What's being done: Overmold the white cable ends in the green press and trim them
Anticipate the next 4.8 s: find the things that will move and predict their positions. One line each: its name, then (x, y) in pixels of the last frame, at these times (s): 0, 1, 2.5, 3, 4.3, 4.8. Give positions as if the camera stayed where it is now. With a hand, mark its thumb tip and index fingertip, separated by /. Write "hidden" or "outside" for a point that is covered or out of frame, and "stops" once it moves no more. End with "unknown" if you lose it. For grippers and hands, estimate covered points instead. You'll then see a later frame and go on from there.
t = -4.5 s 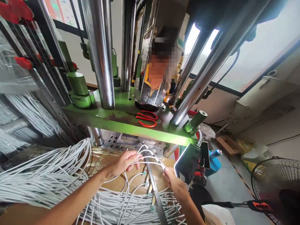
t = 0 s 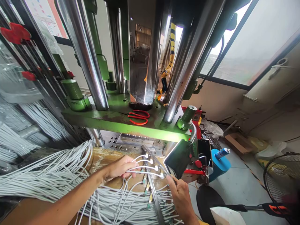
bunch of white cables with molded ends: (141, 165) (143, 167) (139, 171) (142, 170) stops
metal connector fixture bar: (157, 162) (156, 161) (148, 155) stops
left hand: (140, 163)/(139, 172) (140, 166)/(140, 174) (139, 170)/(129, 184) (140, 169)/(130, 184) (141, 169)/(133, 183) (141, 170)/(133, 184)
right hand: (168, 176)/(170, 189) (168, 176)/(171, 189) (152, 171)/(149, 165) (153, 168)/(149, 167) (153, 170)/(150, 170) unknown

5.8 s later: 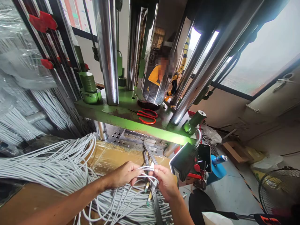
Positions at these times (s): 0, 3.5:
left hand: (144, 171)/(135, 184) (61, 221)/(72, 197)

